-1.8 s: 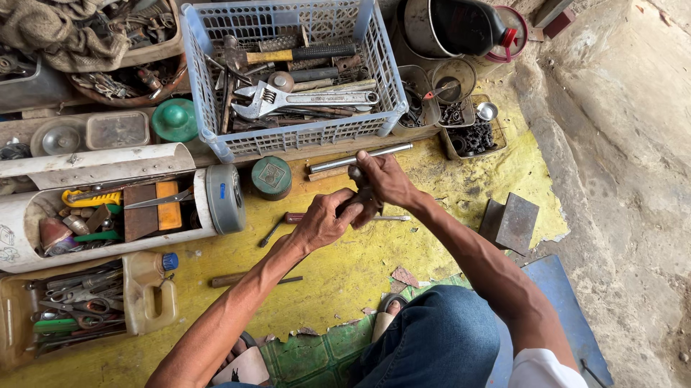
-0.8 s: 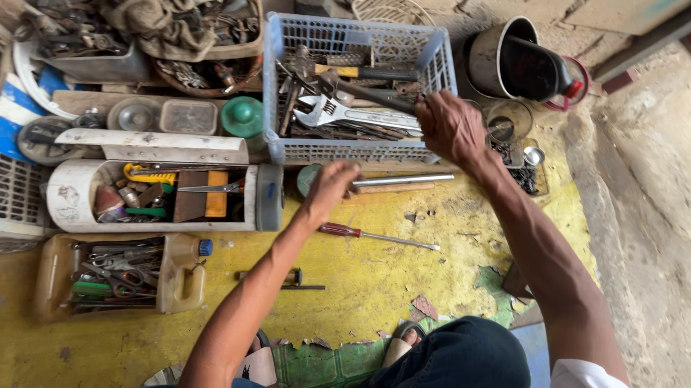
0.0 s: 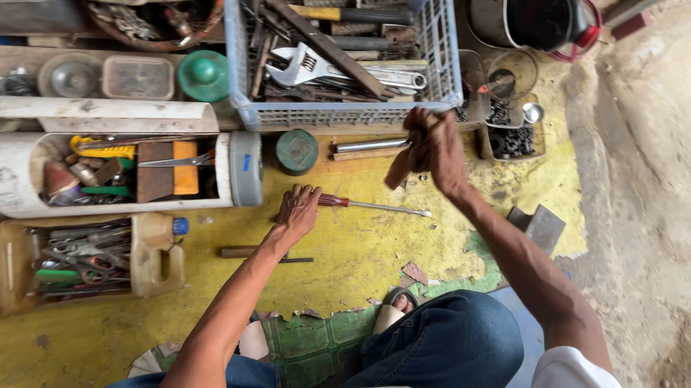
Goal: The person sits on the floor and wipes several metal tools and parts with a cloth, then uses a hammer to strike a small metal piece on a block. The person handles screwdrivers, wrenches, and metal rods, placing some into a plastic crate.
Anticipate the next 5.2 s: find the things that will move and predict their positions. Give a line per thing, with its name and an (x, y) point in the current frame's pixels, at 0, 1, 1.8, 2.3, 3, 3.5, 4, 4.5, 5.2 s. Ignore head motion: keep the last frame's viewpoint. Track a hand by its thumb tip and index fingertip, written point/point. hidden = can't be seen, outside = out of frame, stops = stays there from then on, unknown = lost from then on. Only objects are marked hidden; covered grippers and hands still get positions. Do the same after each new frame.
claw hammer with dark wooden handle: (322, 45) (322, 45) (322, 45) (322, 45) (338, 42) (336, 33) stops
reddish-brown rag: (408, 156) (419, 221) (454, 107) (422, 60) (361, 50) (346, 156) (366, 206) (369, 223) (359, 229)
red-handled screwdriver: (362, 205) (371, 177) (340, 83) (321, 91) stops
brass cylindrical tool with dark head: (242, 252) (242, 252) (242, 252) (242, 252) (243, 252) (305, 220) (369, 193) (367, 213) (317, 224)
left hand: (316, 213)/(318, 188) (343, 145)/(339, 141) (297, 108)/(305, 114) (336, 175)/(334, 177) (265, 247)/(262, 243) (320, 222)/(311, 203) (357, 218)/(335, 213) (366, 198)/(362, 183) (307, 180)/(311, 159)
right hand: (435, 126)/(421, 116) (407, 217)/(412, 218) (443, 106)/(457, 113) (411, 60)/(417, 69) (357, 54)/(365, 56) (345, 146)/(347, 136) (354, 194)/(359, 183) (362, 219)/(360, 207) (346, 227)/(353, 216)

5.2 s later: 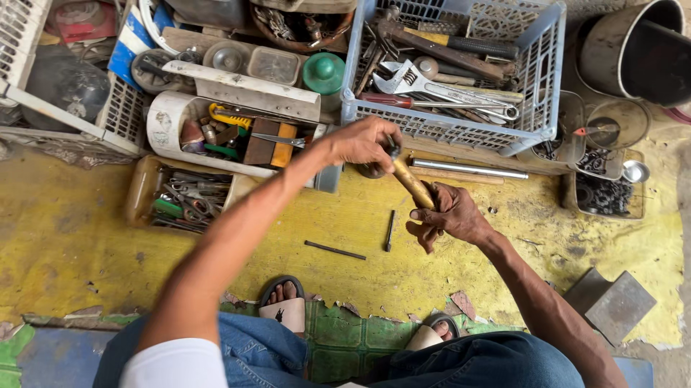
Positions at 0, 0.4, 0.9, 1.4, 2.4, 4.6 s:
reddish-brown rag: (428, 221) (445, 228) (438, 235) (445, 245) (439, 251) (439, 251)
brass cylindrical tool with dark head: (408, 181) (220, 103) (192, 129) (219, 129) (212, 125) (212, 125)
shiny steel tube: (469, 168) (469, 168) (469, 168) (469, 168) (469, 168) (450, 107)
light wooden stick: (457, 176) (457, 176) (457, 176) (457, 176) (457, 176) (244, 143)
left hand: (391, 167)/(399, 150) (204, 127)/(187, 108) (234, 154)/(224, 135) (222, 135)/(218, 118) (373, 225)/(374, 219) (198, 143)/(208, 138)
right hand: (415, 217)/(423, 211) (431, 231)/(443, 231) (422, 233)/(436, 231) (433, 240)/(443, 229) (465, 180)/(475, 152) (495, 134)/(482, 120)

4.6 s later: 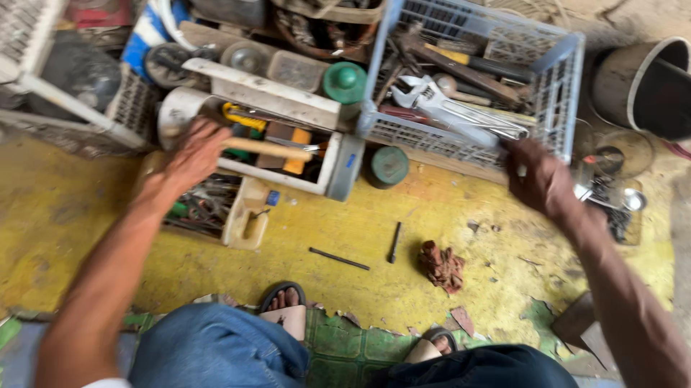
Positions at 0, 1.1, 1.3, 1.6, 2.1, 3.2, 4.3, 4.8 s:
shiny steel tube: (470, 127) (434, 99) (437, 98) stops
light wooden stick: (265, 149) (251, 149) (249, 154) (249, 148) (236, 145) stops
orange and brown sharpening blocks: (286, 145) (286, 145) (286, 145) (286, 145) (290, 140) (269, 138) (306, 138) (294, 126)
left hand: (218, 145)/(228, 141) (217, 136)/(219, 114) (227, 152)/(229, 114) (235, 149)/(233, 141) (304, 164)/(291, 146) (250, 122)/(251, 119) (294, 116)/(297, 113) (275, 116)/(266, 100)
right hand: (517, 159)/(504, 144) (458, 116)/(457, 102) stops

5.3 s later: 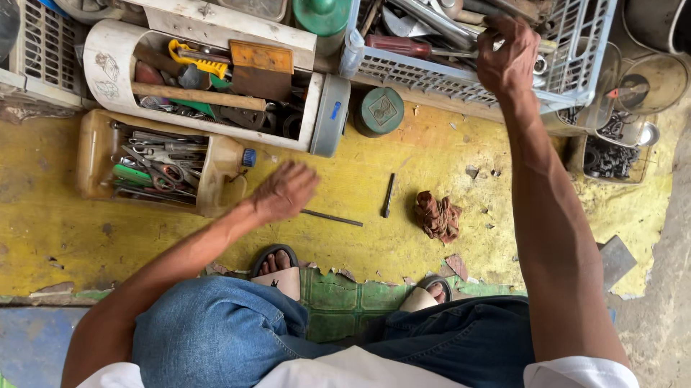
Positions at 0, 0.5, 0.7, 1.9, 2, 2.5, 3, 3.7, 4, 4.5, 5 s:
reddish-brown rag: (437, 217) (427, 219) (435, 221) (500, 181) (499, 172) (519, 164) (495, 167) (478, 183) (454, 194) (435, 205) (445, 185)
shiny steel tube: (448, 26) (462, 54) stops
long dark flat-tipped metal rod: (330, 218) (333, 223) (337, 223) (470, 169) (474, 177) (483, 186) (470, 188) (473, 173) (467, 175) (449, 169) (454, 170)
left hand: (306, 190)/(311, 180) (295, 220)/(305, 214) (320, 219)/(317, 216) (493, 168)/(482, 171) (499, 179)/(487, 178) (506, 194)/(489, 194) (505, 190)/(492, 193) (489, 172)/(492, 179) (483, 168)/(488, 177) (475, 164)/(484, 176) (468, 169)/(472, 164)
right hand: (483, 31)/(484, 19) (435, 228)/(424, 206) (438, 228)/(425, 208) (512, 204)/(492, 186) (517, 195)/(497, 181) (546, 169)/(529, 158) (524, 177)/(503, 175) (513, 184)/(498, 179) (472, 191)/(464, 188) (443, 213)/(443, 203) (461, 190)/(461, 177)

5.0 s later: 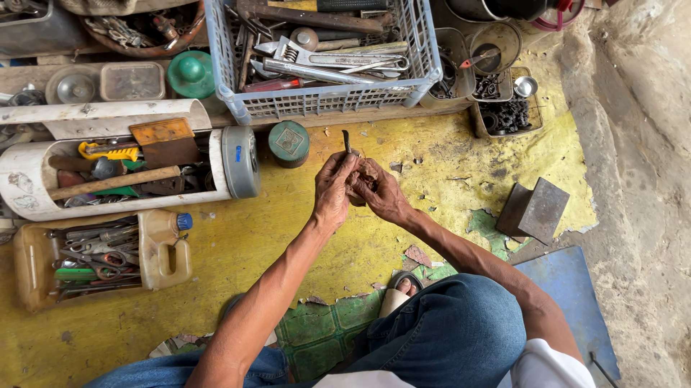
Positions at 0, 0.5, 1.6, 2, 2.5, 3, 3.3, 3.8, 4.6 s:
reddish-brown rag: (360, 184) (361, 191) (365, 213) (368, 221) stops
long dark flat-tipped metal rod: (349, 167) (351, 172) (337, 182) (338, 172) (354, 165) (369, 192) (386, 168) (399, 159) (397, 161)
short dark metal rod with thick end: (329, 224) (329, 224) (329, 224) (329, 224) (329, 224) (324, 206) (365, 169) (380, 172) (379, 164)
left hand: (351, 161)/(355, 156) (354, 161)/(356, 161) (333, 157)/(326, 166) (339, 163)/(333, 170) (309, 182)/(302, 191) (332, 210)/(329, 205) (371, 181)/(366, 186) (379, 181)/(381, 182) (378, 169)/(377, 164)
right hand: (357, 181)/(356, 170) (360, 186)/(356, 180) (364, 207)/(362, 198) (348, 186)/(348, 185) (355, 172)/(354, 178) (364, 195)/(369, 196) (377, 175)/(377, 182) (383, 172)/(381, 171) (380, 173)/(379, 169)

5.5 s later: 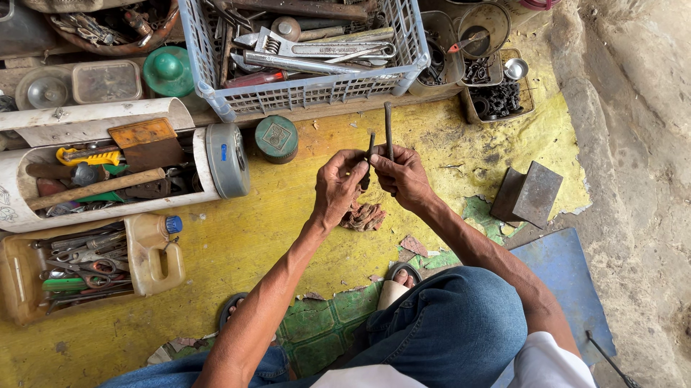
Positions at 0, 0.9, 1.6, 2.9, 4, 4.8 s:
long dark flat-tipped metal rod: (390, 149) hidden (387, 152) (376, 154) (375, 159) (374, 160)
short dark metal rod with thick end: (368, 160) (367, 160) (366, 160) (345, 158) (344, 160) (341, 162)
left hand: (364, 164)/(366, 159) (371, 171)/(364, 176) (371, 173)/(361, 174) (343, 161)/(352, 161) (339, 163)/(349, 164) (336, 163)/(348, 167)

